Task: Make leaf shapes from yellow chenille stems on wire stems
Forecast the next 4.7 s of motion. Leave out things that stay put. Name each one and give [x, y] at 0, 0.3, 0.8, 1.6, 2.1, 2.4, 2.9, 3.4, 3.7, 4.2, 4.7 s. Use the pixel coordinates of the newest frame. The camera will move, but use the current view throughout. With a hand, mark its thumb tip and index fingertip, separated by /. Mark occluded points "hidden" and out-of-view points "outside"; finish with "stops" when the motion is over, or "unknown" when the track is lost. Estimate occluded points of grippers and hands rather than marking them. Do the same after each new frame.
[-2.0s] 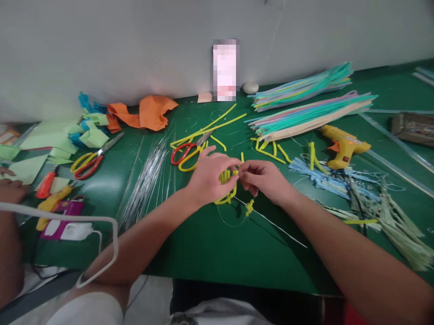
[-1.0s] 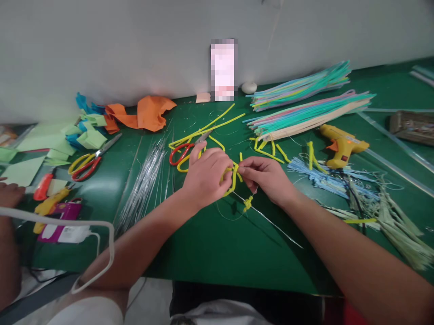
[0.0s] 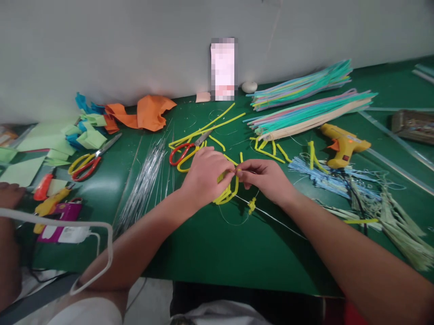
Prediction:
yellow chenille leaf on wire stem: [226, 179] [227, 178] [227, 176] [226, 165] [229, 152] [231, 151] [234, 148] stops
left hand: [234, 171]/[232, 175] [234, 173]/[234, 173] [235, 171]/[237, 171] [218, 155]/[215, 131] [228, 162]/[226, 159] [232, 164]/[231, 160] [236, 175]/[233, 164] [233, 172]/[231, 161] [230, 166]/[230, 166] [228, 166]/[221, 157] [224, 160]/[218, 158]
right hand: [235, 174]/[235, 175] [237, 172]/[238, 173] [238, 171]/[239, 172] [247, 161]/[247, 162] [248, 159]/[249, 160] [249, 156]/[249, 158] [253, 152]/[253, 153] [251, 152]/[253, 155] [251, 153]/[252, 155] [250, 154]/[251, 157] [248, 156]/[250, 157]

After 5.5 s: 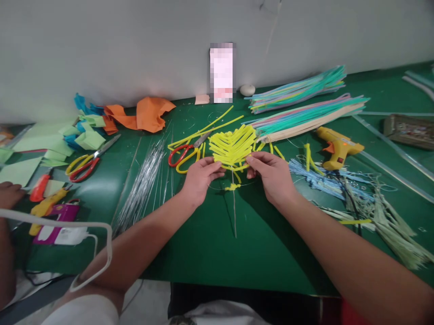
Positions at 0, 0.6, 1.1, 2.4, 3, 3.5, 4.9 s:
left hand: [223, 162]/[220, 160] [222, 166]/[217, 157] [222, 169]/[220, 158] [218, 168]/[215, 155] [218, 171]/[213, 155] [221, 163]/[213, 153] [213, 166]/[215, 165]

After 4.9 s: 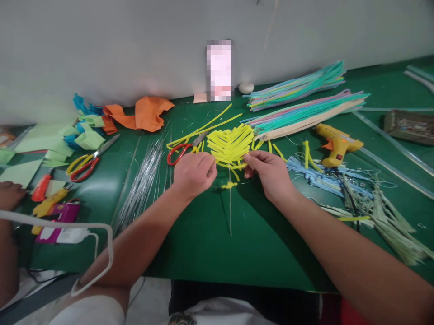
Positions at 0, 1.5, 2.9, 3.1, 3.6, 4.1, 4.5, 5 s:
yellow chenille leaf on wire stem: [231, 147] [228, 150] [230, 157] [227, 147] [226, 167] [224, 170] [229, 165] [235, 157]
long yellow chenille stem: [207, 129] [207, 129] [207, 129] [207, 129] [207, 129] [205, 131] [202, 109] [193, 140]
left hand: [211, 164]/[213, 163] [222, 171]/[215, 170] [218, 169]/[218, 178] [214, 161]/[215, 171] [198, 146]/[200, 147] [208, 128]/[209, 129] [199, 115]/[207, 109] [205, 138]/[205, 141]
right hand: [243, 156]/[244, 160] [244, 156]/[246, 153] [236, 167]/[231, 152] [254, 148]/[257, 138] [241, 164]/[240, 164] [243, 168]/[236, 163] [250, 161]/[243, 156] [252, 151]/[252, 152]

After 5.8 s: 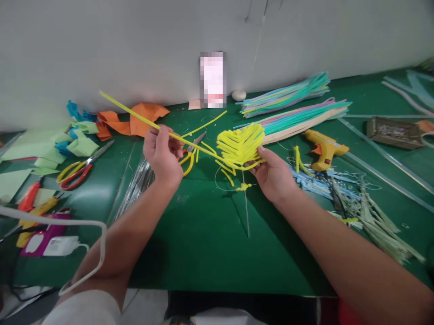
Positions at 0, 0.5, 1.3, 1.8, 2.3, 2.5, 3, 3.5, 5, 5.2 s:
long yellow chenille stem: [173, 135] [167, 139] [195, 149] [190, 150] [172, 143] [182, 144] [188, 148] [175, 147] stops
left hand: [164, 125]/[170, 135] [160, 135]/[170, 142] [186, 143]/[187, 147] [196, 154]/[196, 147] [173, 141]/[172, 138] [181, 141]/[181, 139] [183, 144]/[183, 142] [190, 145]/[195, 146] [161, 138]/[180, 145] [163, 138]/[182, 144]
right hand: [258, 148]/[252, 148] [259, 149]/[256, 152] stops

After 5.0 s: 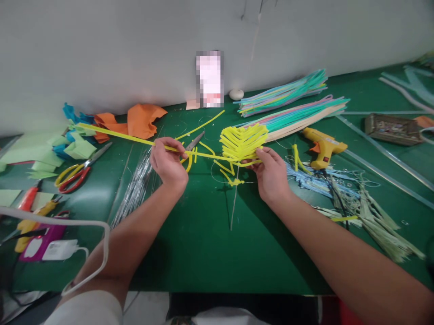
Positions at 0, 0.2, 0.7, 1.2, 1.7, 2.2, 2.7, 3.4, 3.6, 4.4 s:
yellow chenille leaf on wire stem: [243, 145] [243, 145] [244, 143] [245, 142] [244, 143] [242, 144] [240, 146] [236, 147] [232, 148] [224, 166]
long yellow chenille stem: [166, 147] [168, 147] [187, 149] [187, 147] [188, 141] [178, 145] [176, 161] [259, 221] [267, 212] [203, 145]
left hand: [157, 139]/[177, 146] [159, 139]/[178, 145] [188, 141]/[193, 144] [200, 147]/[199, 143] [210, 151]/[215, 151] [212, 149]/[215, 151] [216, 155]/[220, 155] [239, 172]/[240, 170] [238, 170]/[236, 172] [229, 163]/[225, 163]
right hand: [256, 149]/[257, 152] [255, 149]/[257, 152] [258, 148]/[257, 152] [256, 149]/[259, 155] [255, 148]/[254, 151] [254, 148]/[250, 147] [251, 150]/[249, 152] [245, 151]/[243, 154] [242, 154]/[242, 156] [235, 172]/[235, 167]

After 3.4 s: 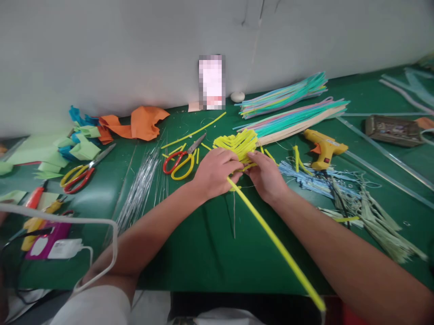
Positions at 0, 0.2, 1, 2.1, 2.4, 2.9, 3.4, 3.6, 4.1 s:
yellow chenille leaf on wire stem: [237, 148] [234, 150] [226, 167] [225, 166] [226, 166] [224, 165] [224, 164] [223, 167] [223, 170]
long yellow chenille stem: [261, 221] [268, 212] [205, 146] [212, 170] [232, 176] [227, 162] [231, 168] [230, 162] [230, 164]
left hand: [240, 173]/[242, 171] [239, 171]/[238, 173] [231, 164]/[227, 164] [231, 165]/[229, 167] [221, 155]/[230, 168] [234, 160]/[237, 173] [233, 178]/[238, 172] [231, 169]/[235, 158] [229, 154]/[232, 160]
right hand: [247, 153]/[245, 155] [244, 155]/[243, 157] [236, 173]/[236, 168] [242, 164]/[246, 164] [253, 154]/[260, 157] [233, 164]/[226, 159] [233, 163]/[230, 164] [236, 162]/[232, 163] [226, 170]/[227, 170]

